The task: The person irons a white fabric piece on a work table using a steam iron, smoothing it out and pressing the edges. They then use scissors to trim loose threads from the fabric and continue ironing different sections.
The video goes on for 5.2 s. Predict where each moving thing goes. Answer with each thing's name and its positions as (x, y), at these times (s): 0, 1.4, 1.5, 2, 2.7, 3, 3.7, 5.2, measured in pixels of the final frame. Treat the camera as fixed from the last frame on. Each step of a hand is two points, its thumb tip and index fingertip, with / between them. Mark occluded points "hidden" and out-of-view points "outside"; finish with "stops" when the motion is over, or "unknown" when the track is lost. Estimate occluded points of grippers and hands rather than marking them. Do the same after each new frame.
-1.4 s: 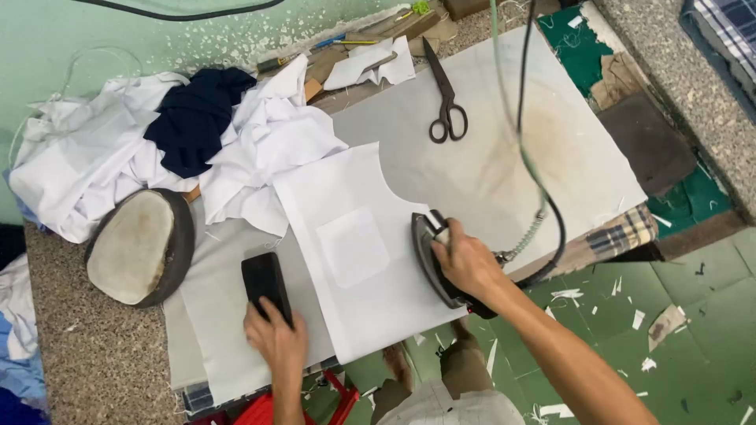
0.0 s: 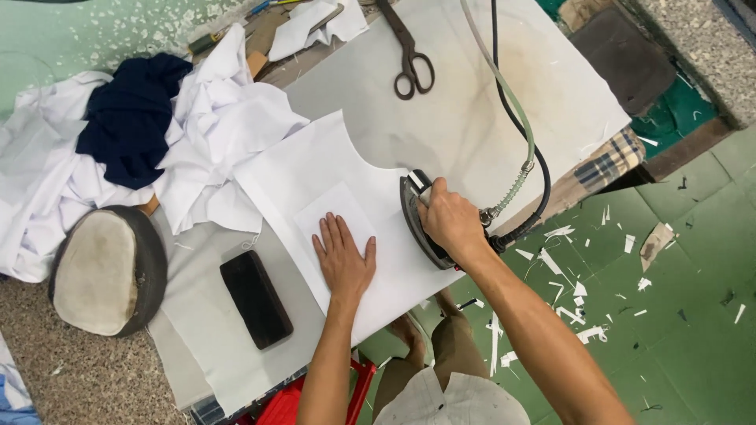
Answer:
steam iron: (432, 222) (415, 199) (410, 186) (404, 169) (403, 178) (419, 205) (421, 188) (486, 142)
left hand: (373, 238)/(340, 218) (422, 235)/(382, 219) (450, 232)/(408, 219) (463, 219)/(420, 210) (412, 270)/(376, 254) (368, 265)/(331, 254) (369, 263)/(332, 253) (369, 253)/(337, 229)
right hand: (420, 206)/(435, 202) (402, 191)/(413, 180) (395, 179)/(407, 169) (383, 161)/(391, 152) (377, 157)/(396, 151) (393, 180)/(416, 177) (398, 168)/(420, 164) (508, 136)/(503, 140)

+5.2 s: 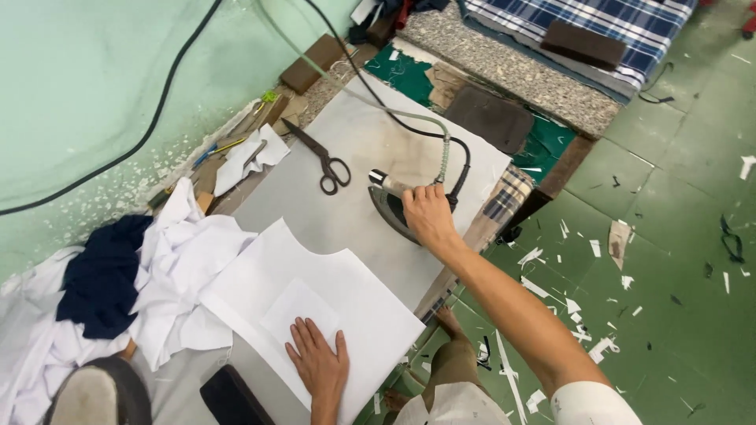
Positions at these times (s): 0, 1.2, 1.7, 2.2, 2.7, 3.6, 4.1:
steam iron: (404, 209) (389, 190) (403, 195) (340, 337) (359, 333) (429, 177) (426, 165)
black rectangular block: (234, 399) (234, 399) (232, 419) outside outside (380, 231) (378, 219)
left hand: (339, 333)/(304, 320) (312, 374)/(277, 374) (269, 417)/outside outside outside (404, 234)/(375, 226) (326, 420)/outside
right hand: (418, 200)/(415, 204) (380, 221)/(370, 204) (385, 183)/(389, 161) (348, 360)/(327, 341) (366, 362)/(360, 340) (408, 163)/(428, 155) (450, 178)/(429, 154)

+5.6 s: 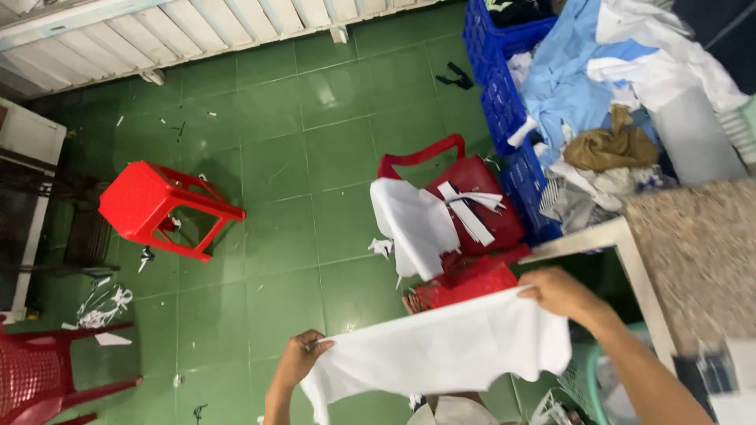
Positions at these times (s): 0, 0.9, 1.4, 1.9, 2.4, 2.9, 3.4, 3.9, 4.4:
white shirt panel with pocket: (437, 348) (421, 219) (421, 219) hidden hidden hidden hidden hidden hidden
left hand: (333, 343)/(323, 351) (392, 285)/(383, 269) (488, 409)/(502, 390) outside outside outside outside outside outside
right hand: (521, 293)/(520, 291) (509, 309)/(514, 297) outside outside outside outside outside outside outside

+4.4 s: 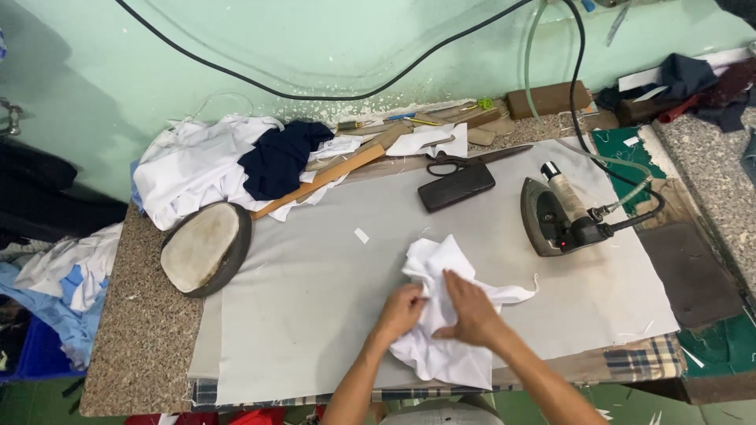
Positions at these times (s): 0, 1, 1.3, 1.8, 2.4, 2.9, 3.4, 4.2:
long white shirt panel: (446, 309) (403, 259) (215, 344) (382, 302) (350, 285) (440, 309) (433, 321) (378, 329)
left hand: (427, 298)/(427, 297) (381, 328)/(376, 313) (252, 392)/(208, 378) (326, 329)/(316, 320) (356, 328)/(360, 313) (433, 369)/(430, 346) (301, 330)/(303, 321) (332, 344)/(320, 322)
right hand: (434, 342)/(444, 273) (379, 279)/(353, 256) (377, 305)/(346, 256) (531, 323)/(541, 305) (448, 279)/(448, 284) (593, 349)/(596, 327) (532, 305)/(528, 301) (519, 271)/(528, 257)

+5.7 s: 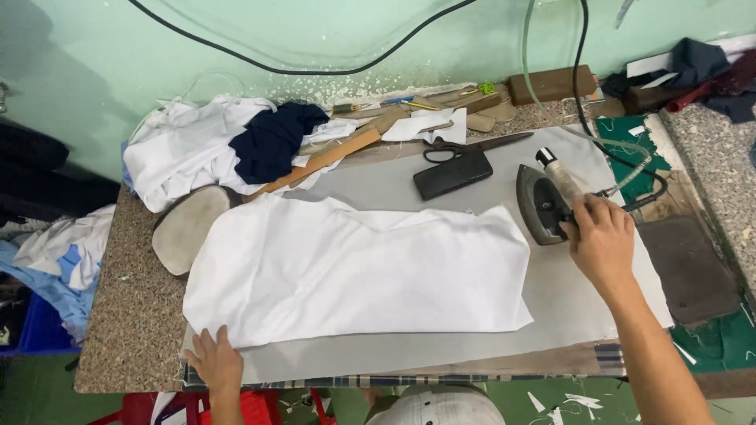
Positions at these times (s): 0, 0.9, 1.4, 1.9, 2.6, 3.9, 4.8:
steam iron: (555, 203) (560, 185) stops
long white shirt panel: (354, 272) (366, 261) (386, 274) (383, 273) (322, 190) (343, 304) (343, 311)
left hand: (229, 353)/(223, 326) (262, 322)/(255, 310) (297, 323)/(294, 298) (271, 299)/(277, 303) (70, 243)/(73, 232) (297, 349)/(285, 339) (308, 352)/(298, 337)
right hand: (565, 222)/(576, 197) (517, 305)/(524, 307) (603, 304)/(616, 295) (591, 304)/(593, 273) (615, 164)/(602, 157) (442, 333)/(444, 318) (448, 344)/(452, 325)

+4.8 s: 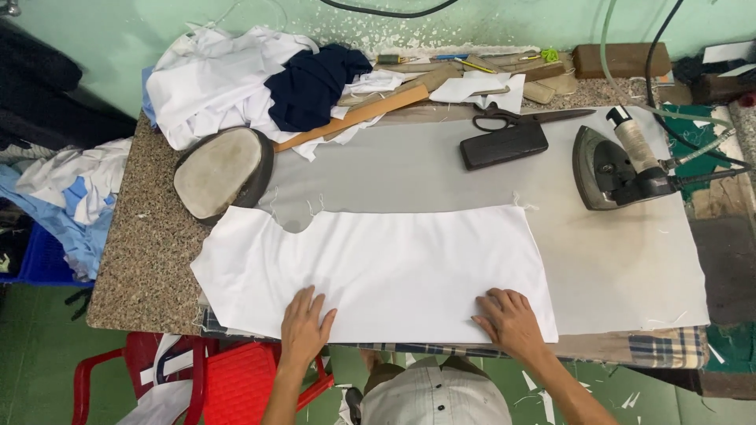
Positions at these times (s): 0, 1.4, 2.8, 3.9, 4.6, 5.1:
steam iron: (617, 166) (617, 166) (601, 295) (526, 264) (526, 231) (525, 235)
black rectangular block: (503, 145) (503, 145) (503, 145) (503, 145) (507, 134) (437, 159)
long white shirt panel: (378, 274) (369, 281) (404, 272) stops
left hand: (332, 311)/(321, 296) (231, 305)/(190, 317) (488, 240)/(477, 214) (509, 221)/(506, 215) (499, 173)/(507, 150) (436, 215)/(428, 188)
right hand: (475, 318)/(481, 300) (543, 320)/(557, 311) (596, 276)/(611, 271) (520, 248)/(535, 256) (513, 219)/(533, 226) (515, 213)/(531, 220)

